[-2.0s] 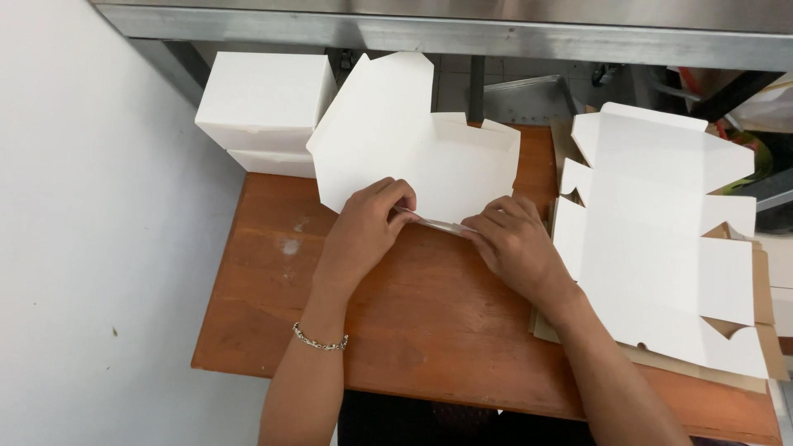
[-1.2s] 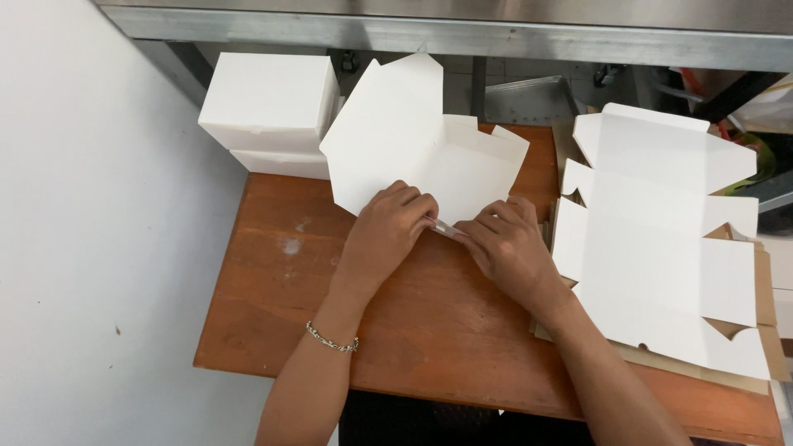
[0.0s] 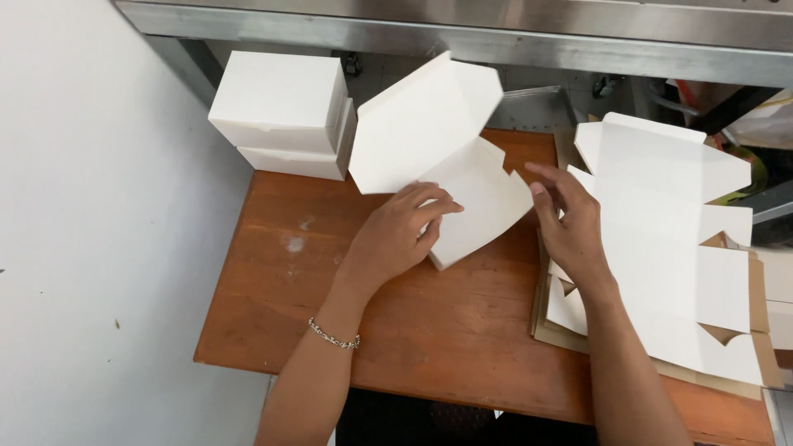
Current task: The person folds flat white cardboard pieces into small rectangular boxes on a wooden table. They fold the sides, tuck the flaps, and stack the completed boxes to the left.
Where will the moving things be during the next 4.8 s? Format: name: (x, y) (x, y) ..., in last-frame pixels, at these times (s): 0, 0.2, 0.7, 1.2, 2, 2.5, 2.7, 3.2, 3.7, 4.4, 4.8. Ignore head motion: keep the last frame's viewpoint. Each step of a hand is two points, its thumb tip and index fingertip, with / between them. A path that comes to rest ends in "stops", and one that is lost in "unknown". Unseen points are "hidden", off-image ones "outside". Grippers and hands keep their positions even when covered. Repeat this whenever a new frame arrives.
white cardboard box: (444, 167) (448, 171) (451, 174) (455, 170) stops
left hand: (439, 221)/(457, 212) (421, 213)/(443, 210) (406, 199)/(401, 192) (399, 184)/(400, 161) (477, 251)/(472, 232) (443, 223)/(443, 220) (434, 224)/(440, 216) (455, 231)/(448, 232) (449, 232)/(446, 223) (439, 224)/(439, 202) (417, 220)/(408, 173)
right hand: (534, 188)/(526, 164) (514, 208)/(520, 166) (506, 211)/(503, 187) (507, 215)/(503, 193) (550, 187)/(545, 150) (481, 231)/(481, 184) (473, 238)/(473, 189) (480, 223)/(470, 186) (479, 220)/(457, 199) (490, 212)/(464, 202) (497, 213)/(466, 208)

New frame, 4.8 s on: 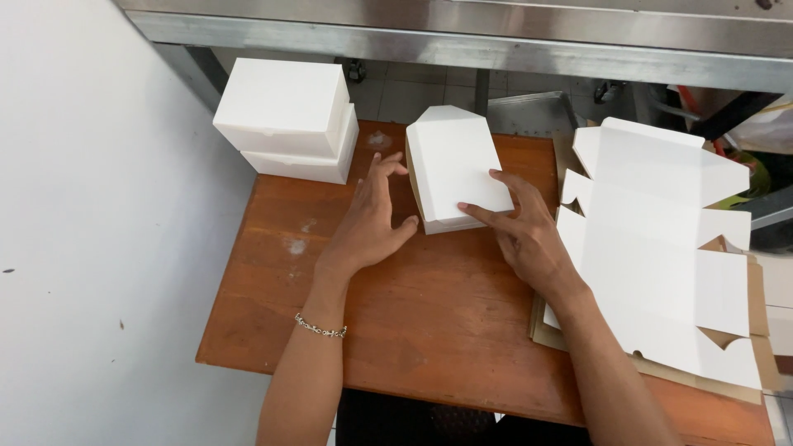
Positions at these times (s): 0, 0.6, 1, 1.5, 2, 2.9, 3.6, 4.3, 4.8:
white cardboard box: (457, 172) (466, 181) (472, 181) (478, 184) (487, 194) (501, 197) (496, 195) (466, 191) (468, 190)
left hand: (416, 223)/(407, 176) (406, 182)/(398, 148) (395, 196)/(388, 158) (422, 193)/(414, 162) (438, 196)/(425, 162) (456, 207)/(444, 164) (447, 193)/(433, 162) (419, 178)/(415, 152) (431, 231)/(444, 185)
right hand: (495, 216)/(464, 211) (513, 210)/(495, 205) (503, 209)/(491, 194) (508, 210)/(500, 197) (449, 241)/(439, 209) (486, 220)/(478, 203) (454, 231)/(454, 206) (491, 238)/(490, 189) (493, 230)/(493, 186)

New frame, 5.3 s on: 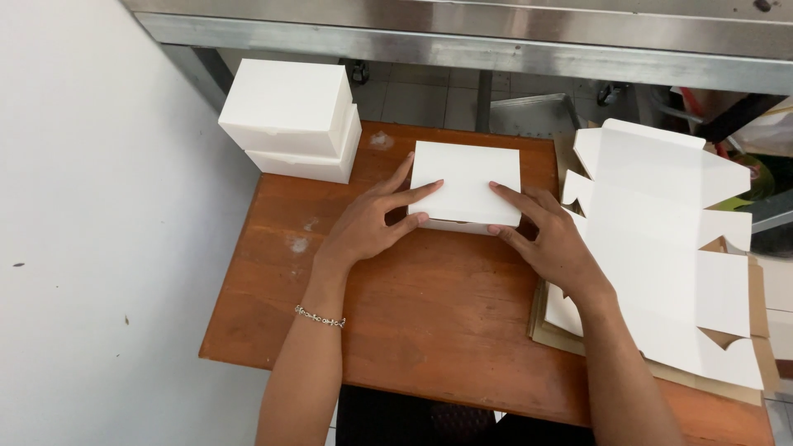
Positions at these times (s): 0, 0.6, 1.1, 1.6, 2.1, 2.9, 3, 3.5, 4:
white cardboard box: (465, 187) (464, 187) (463, 186) (460, 178) (479, 180) (415, 121) (355, 91) (272, 77) (289, 65)
left hand: (429, 216)/(443, 186) (428, 215)/(442, 193) (431, 216)/(443, 187) (426, 197)/(437, 167) (447, 220)/(445, 167) (395, 177)/(383, 129) (348, 151)/(324, 101) (270, 129)/(250, 82) (334, 148)/(313, 112)
right hand: (491, 228)/(493, 185) (493, 228)/(491, 187) (493, 223)/(491, 193) (482, 231)/(507, 163) (481, 236)/(523, 161) (559, 198)/(560, 145) (553, 198)/(559, 148) (543, 200)/(552, 156) (539, 202)/(540, 177)

